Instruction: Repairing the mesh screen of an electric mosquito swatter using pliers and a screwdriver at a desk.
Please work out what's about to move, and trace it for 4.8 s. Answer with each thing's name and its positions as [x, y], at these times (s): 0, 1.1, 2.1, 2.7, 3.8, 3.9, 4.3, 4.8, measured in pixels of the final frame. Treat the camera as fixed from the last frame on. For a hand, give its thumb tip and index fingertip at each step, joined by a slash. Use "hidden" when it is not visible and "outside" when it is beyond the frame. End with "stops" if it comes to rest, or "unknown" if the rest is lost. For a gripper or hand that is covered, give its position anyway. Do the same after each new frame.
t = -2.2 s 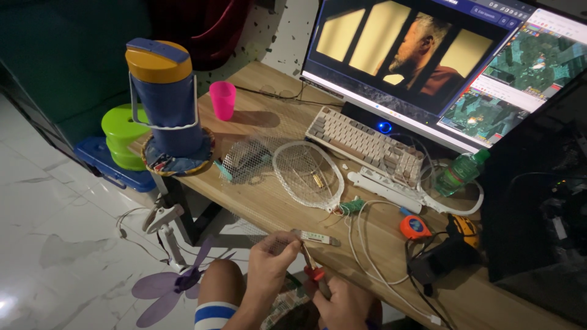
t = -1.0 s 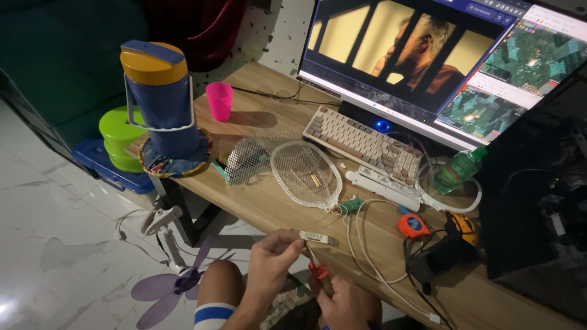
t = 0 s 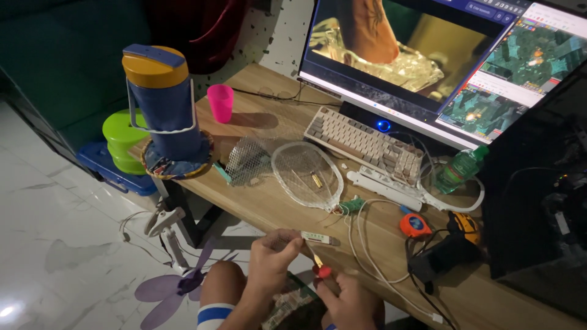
red-handled needle-nose pliers: [324, 271] [326, 272] [334, 272] [333, 271] [336, 274] [338, 274] [341, 274] [349, 269]
left hand: [298, 241]/[301, 242] [303, 243]/[306, 243] [305, 244]/[309, 243] [302, 242]/[306, 245] [306, 245]/[309, 244] [307, 246]/[309, 245] [307, 245]/[310, 245] [311, 248]/[315, 248]
right hand: [319, 286]/[320, 271] [322, 287]/[322, 273] [332, 285]/[334, 291] [326, 284]/[325, 271] [331, 284]/[333, 267] [334, 286]/[335, 270] [339, 287]/[336, 277] [347, 283]/[346, 270]

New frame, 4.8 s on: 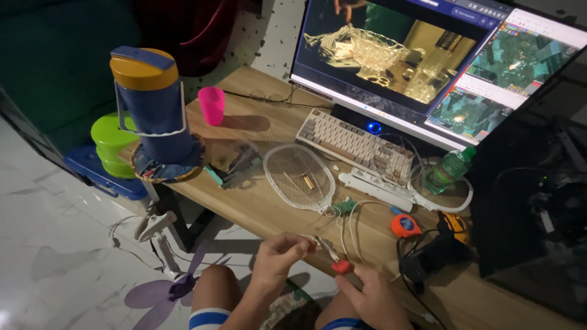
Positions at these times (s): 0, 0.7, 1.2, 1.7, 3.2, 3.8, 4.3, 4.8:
red-handled needle-nose pliers: [341, 266] [356, 222] [356, 220] [340, 221] [228, 195] stops
loose oval metal mesh sheet: [264, 194] [265, 197] [271, 198] [265, 194] [177, 216] [202, 191] [274, 195] [276, 199]
left hand: [303, 245]/[308, 246] [304, 250]/[306, 250] [309, 248]/[316, 244] [307, 241]/[314, 238] [210, 254]/[217, 246] [238, 237]/[246, 233] [301, 247]/[305, 243] [306, 255]/[308, 251]
right hand: [339, 279]/[338, 267] [340, 239]/[342, 222] [336, 236]/[339, 225] [320, 240]/[328, 225] [224, 209]/[233, 201] [274, 210]/[271, 206] [318, 231]/[314, 235] [324, 244]/[324, 251]

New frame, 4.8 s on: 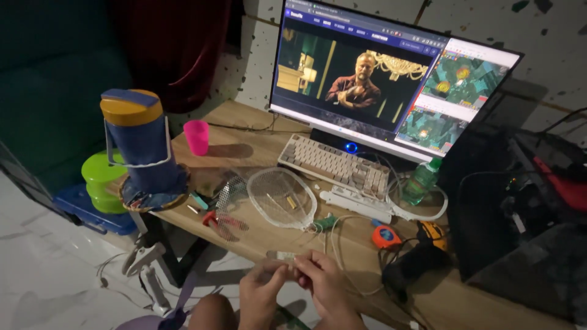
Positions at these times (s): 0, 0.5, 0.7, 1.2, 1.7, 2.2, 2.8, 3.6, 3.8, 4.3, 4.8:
loose oval metal mesh sheet: [252, 218] [255, 218] [256, 217] [254, 218] [254, 220] [242, 222] [241, 225] stops
left hand: [283, 270]/[285, 267] [286, 270]/[288, 268] [287, 269]/[291, 269] [286, 275]/[289, 273] [273, 270]/[277, 265] [271, 269]/[275, 266] [271, 270]/[274, 270] [273, 272]/[276, 273] [274, 272]/[275, 273] [277, 275]/[279, 271] [276, 271]/[279, 271]
right hand: [300, 259]/[300, 265] [301, 264]/[299, 266] [302, 263]/[301, 268] [299, 264]/[299, 267] [302, 262]/[300, 268] [296, 269]/[290, 271] [296, 274]/[290, 269] [295, 275]/[293, 278] stops

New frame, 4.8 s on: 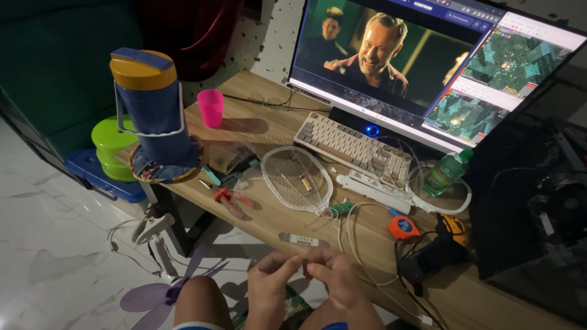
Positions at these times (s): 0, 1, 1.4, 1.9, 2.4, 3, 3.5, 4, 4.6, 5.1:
loose oval metal mesh sheet: [260, 213] [260, 210] [263, 209] [270, 210] [269, 208] [272, 211] [283, 209] [270, 208] stops
left hand: [295, 260]/[298, 260] [296, 257]/[298, 256] [296, 257]/[299, 256] [296, 257]/[297, 252] [298, 260]/[295, 252] [294, 258]/[292, 245] [304, 266]/[303, 251] stops
right hand: [311, 266]/[307, 265] [307, 267]/[308, 269] [308, 269]/[308, 266] [320, 265]/[315, 261] [320, 259]/[317, 263] [321, 258]/[316, 257] stops

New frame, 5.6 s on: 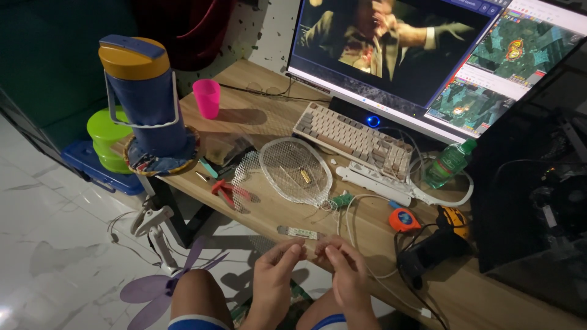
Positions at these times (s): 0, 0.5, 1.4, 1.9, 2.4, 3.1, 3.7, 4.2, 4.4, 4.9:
right hand: [330, 250]/[322, 249] [328, 248]/[323, 252] [315, 257]/[311, 253] [320, 255]/[312, 252] [316, 256]/[313, 255] [315, 252]/[314, 256] [315, 249]/[312, 249] [321, 251]/[314, 247] [324, 250]/[318, 249] [320, 249]/[316, 251]

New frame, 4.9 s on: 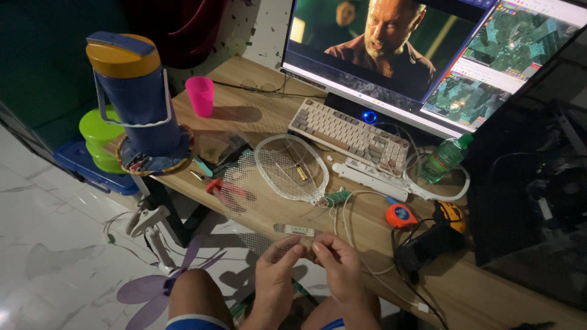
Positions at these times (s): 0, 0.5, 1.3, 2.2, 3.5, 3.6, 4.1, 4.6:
loose oval metal mesh sheet: [262, 200] [235, 197] [235, 194] [273, 167] stops
left hand: [297, 248]/[299, 240] [273, 240]/[275, 233] [273, 237]/[274, 230] [307, 197]/[305, 192] [307, 201]/[305, 199] stops
right hand: [316, 246]/[313, 249] [340, 228]/[341, 222] [331, 221]/[329, 212] [322, 206]/[322, 204] stops

